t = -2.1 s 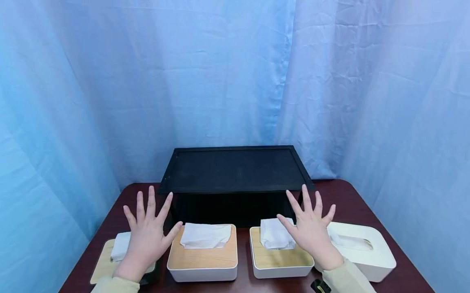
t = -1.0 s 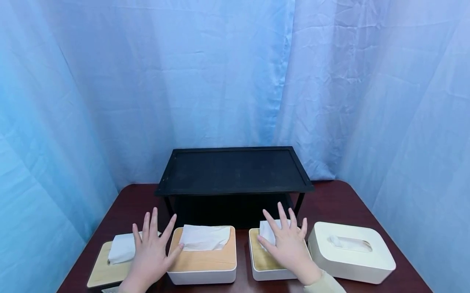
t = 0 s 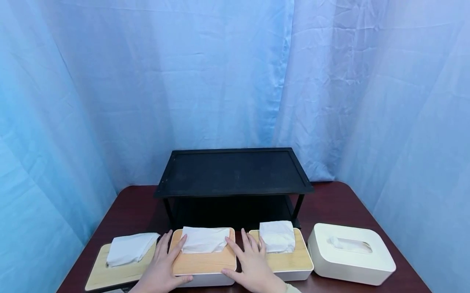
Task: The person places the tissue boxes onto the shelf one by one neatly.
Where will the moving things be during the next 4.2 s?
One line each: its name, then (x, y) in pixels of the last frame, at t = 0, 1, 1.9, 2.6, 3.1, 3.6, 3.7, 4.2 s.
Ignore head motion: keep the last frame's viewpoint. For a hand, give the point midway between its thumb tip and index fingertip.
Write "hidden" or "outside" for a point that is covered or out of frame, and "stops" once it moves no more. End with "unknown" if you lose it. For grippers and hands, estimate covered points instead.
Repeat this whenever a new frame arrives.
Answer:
white tissue box with orange wood lid: (203, 256) (204, 251) (209, 231) (208, 223) (209, 217) stops
left hand: (197, 252) (197, 250) (203, 231) (202, 222) (201, 215) (197, 214) (197, 216) (200, 238)
right hand: (228, 249) (223, 255) (229, 234) (232, 224) (234, 216) (234, 218) (232, 222) (225, 243)

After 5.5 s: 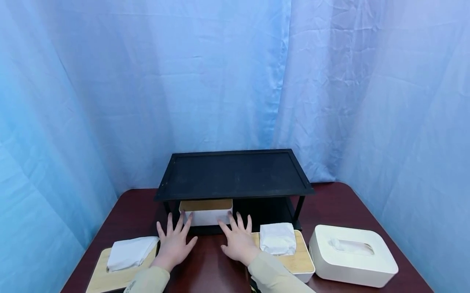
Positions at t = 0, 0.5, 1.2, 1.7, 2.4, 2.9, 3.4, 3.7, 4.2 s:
white tissue box with yellow bamboo lid: (283, 256) (283, 256) (283, 256) (283, 256) (283, 256) (279, 257) (277, 256) (275, 256) (271, 256)
right hand: (224, 231) (223, 229) (243, 237) (276, 238) (296, 244) (289, 255) (290, 261) (290, 260) (286, 260)

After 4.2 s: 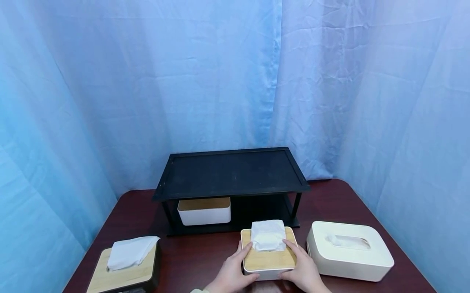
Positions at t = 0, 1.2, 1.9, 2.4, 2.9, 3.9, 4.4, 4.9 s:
white tissue box with yellow bamboo lid: (269, 252) (263, 230) (262, 221) (261, 217) (260, 215) (260, 214) (261, 212) (260, 208)
left hand: (260, 256) (257, 234) (253, 224) (250, 218) (250, 218) (257, 241) (257, 235) (256, 227)
right hand: (284, 257) (279, 233) (279, 223) (278, 218) (279, 218) (274, 240) (273, 235) (271, 226)

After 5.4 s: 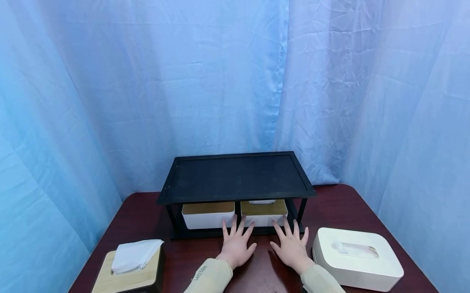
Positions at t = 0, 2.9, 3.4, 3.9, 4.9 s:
black tissue box with wood lid: (129, 269) (141, 268) (158, 266) (178, 263) (211, 262)
left hand: (259, 232) (138, 271) (160, 268) (177, 266) (206, 264)
right hand: (275, 231) (237, 240) (228, 247) (226, 251) (228, 261)

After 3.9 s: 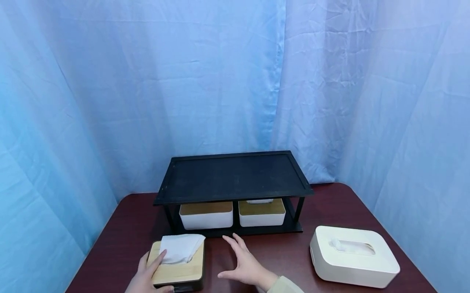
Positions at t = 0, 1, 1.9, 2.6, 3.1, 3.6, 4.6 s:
black tissue box with wood lid: (176, 265) (210, 262) (210, 256) (207, 232) (204, 218) (205, 209) (198, 188)
left hand: (175, 267) (204, 265) (203, 260) (196, 239) (192, 225) (193, 215) (188, 191)
right hand: (224, 251) (227, 261) (229, 255) (228, 234) (226, 220) (226, 212) (218, 186)

